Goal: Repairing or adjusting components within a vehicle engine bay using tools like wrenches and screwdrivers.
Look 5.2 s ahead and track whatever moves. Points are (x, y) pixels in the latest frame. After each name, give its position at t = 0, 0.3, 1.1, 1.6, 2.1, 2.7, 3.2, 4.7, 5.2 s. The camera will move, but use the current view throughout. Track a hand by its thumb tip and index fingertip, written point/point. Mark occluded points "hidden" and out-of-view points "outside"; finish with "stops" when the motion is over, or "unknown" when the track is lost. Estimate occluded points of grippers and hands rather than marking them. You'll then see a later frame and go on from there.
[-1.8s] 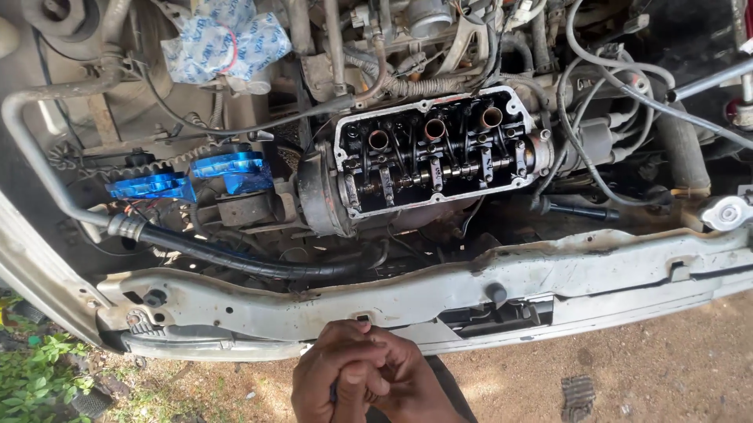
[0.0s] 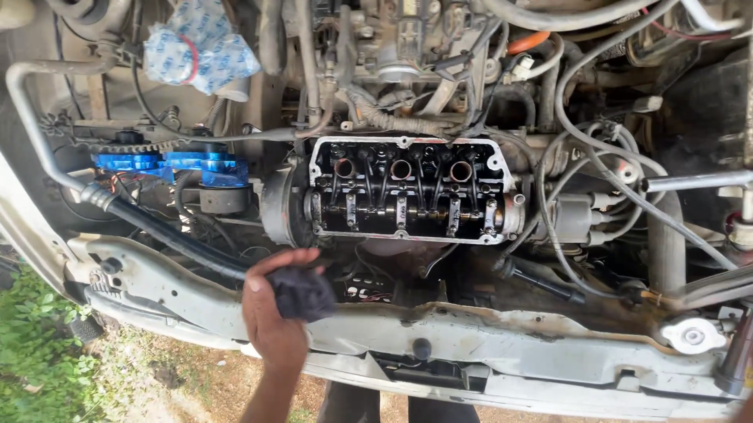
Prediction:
dark purple-grey rag: (302, 293) (357, 305) (332, 309) (299, 323) (350, 356) (332, 347) (336, 334) (239, 251) (255, 248)
metal feeler gauge set: hidden (394, 351) (357, 376) (397, 334) (412, 335) (407, 340) (394, 333) (509, 271) (515, 265)
left hand: (254, 282)/(292, 257) (306, 312)/(328, 250) (332, 297)/(359, 288) (261, 310)/(315, 292) (365, 373)/(356, 359) (290, 319)/(344, 290) (373, 343)/(397, 314) (262, 240)/(254, 236) (264, 241)/(251, 226)

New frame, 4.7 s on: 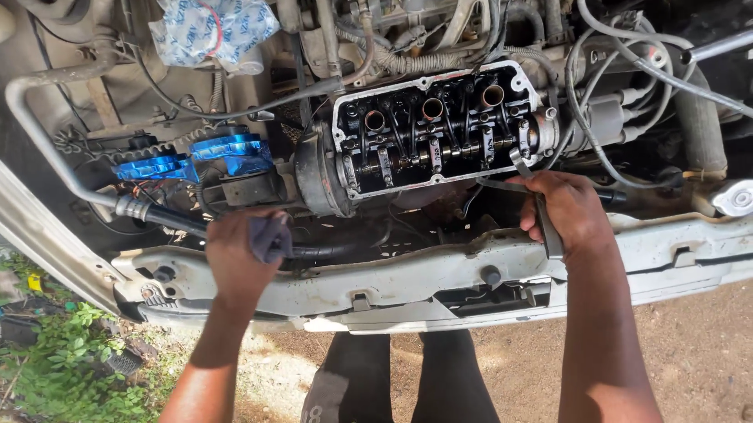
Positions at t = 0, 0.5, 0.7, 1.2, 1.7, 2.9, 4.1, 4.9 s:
dark purple-grey rag: (269, 237) (284, 232) (286, 230) (293, 225) (297, 219) (302, 221) stops
metal feeler gauge set: (537, 197) (542, 189) (544, 189) (539, 184) (530, 159) (519, 159) (520, 171) (512, 160)
left hand: (289, 223)/(281, 220) (291, 224)/(275, 211) (292, 226)/(277, 209) (294, 230)/(276, 208) (297, 228)/(275, 201) (301, 234)/(274, 199) (301, 231)/(277, 201) (300, 235)/(278, 207)
right hand: (537, 181)/(511, 187) (539, 173)/(520, 176) (538, 170)/(519, 170) (530, 156)/(515, 168) (524, 136)/(515, 144) (527, 136)/(522, 145) (534, 139)/(528, 140) (525, 132)/(527, 135)

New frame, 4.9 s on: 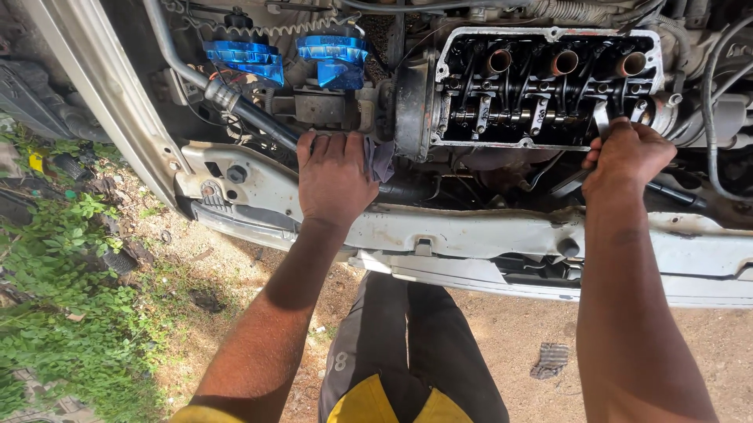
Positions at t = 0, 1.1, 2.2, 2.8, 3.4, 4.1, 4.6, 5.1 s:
metal feeler gauge set: (594, 147) (611, 137) (639, 151) (596, 153) (608, 141) (571, 136) (564, 132) (558, 127)
right hand: (619, 120)/(619, 124) (625, 126)/(619, 127) (663, 124)/(649, 124) (591, 123)/(581, 132) (597, 110)/(588, 120) (574, 116)/(563, 124) (580, 112)/(571, 117) (572, 117)/(562, 114)

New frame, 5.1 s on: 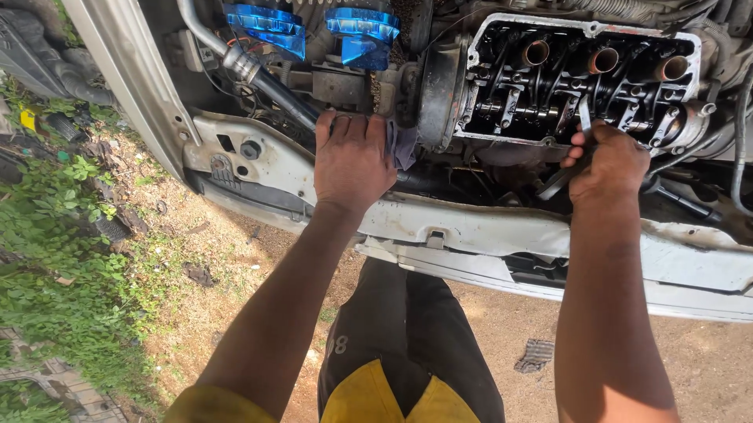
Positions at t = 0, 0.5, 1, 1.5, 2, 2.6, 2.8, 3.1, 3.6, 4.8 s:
metal feeler gauge set: (585, 135) (590, 137) (671, 195) (644, 183) (552, 179) (528, 167) (528, 164) (534, 154) (536, 155) (552, 168)
right hand: (601, 127)/(590, 123) (607, 129)/(597, 131) (689, 164)/(688, 162) (664, 161)/(664, 158) (576, 161)/(563, 151) (546, 155)/(543, 150) (543, 149)/(545, 145) (542, 137)/(547, 139) (541, 144)/(549, 142) (559, 157)/(573, 157)

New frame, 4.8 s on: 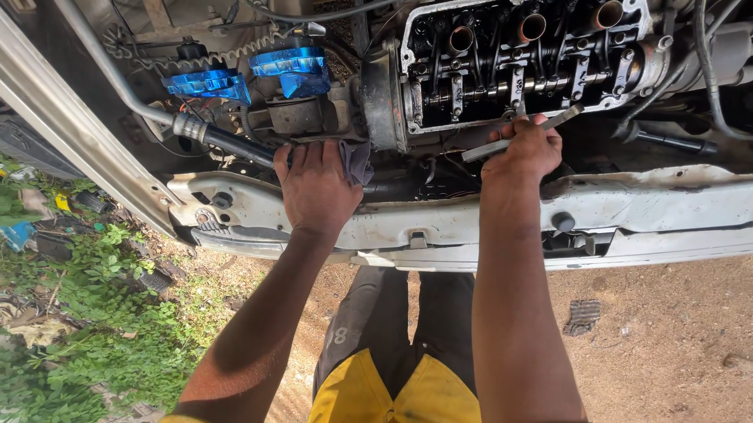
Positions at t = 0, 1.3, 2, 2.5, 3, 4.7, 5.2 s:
dark purple-grey rag: (356, 161) (354, 165) (347, 170) (347, 172) (337, 179) (353, 184) (354, 178)
metal feeler gauge set: (518, 134) (705, 166) outside hidden hidden hidden hidden
left hand: (352, 178)/(332, 133) (350, 183)/(331, 143) (352, 193)/(329, 157) (351, 194)/(331, 158) (342, 194)/(323, 162) (347, 201)/(322, 170) (348, 195)/(325, 168)
right hand: (523, 119)/(537, 116) (730, 147)/(750, 129) unknown

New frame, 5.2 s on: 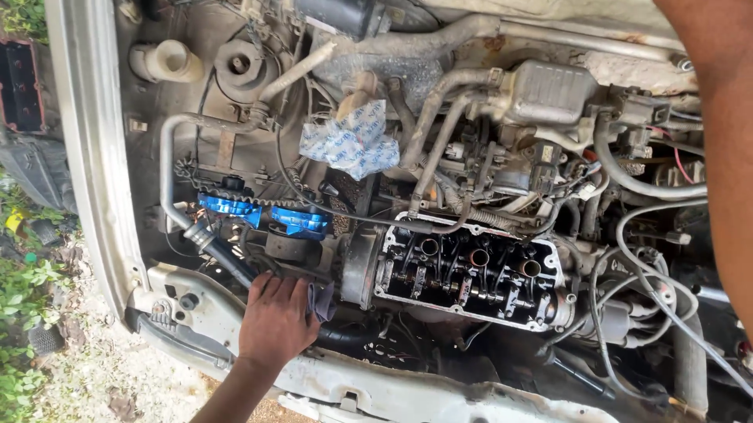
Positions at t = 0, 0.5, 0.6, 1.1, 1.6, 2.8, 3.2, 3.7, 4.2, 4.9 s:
silver ring wrench: hidden outside (665, 281) (558, 310) (538, 301) hidden hidden (586, 267) (575, 300) (561, 311)

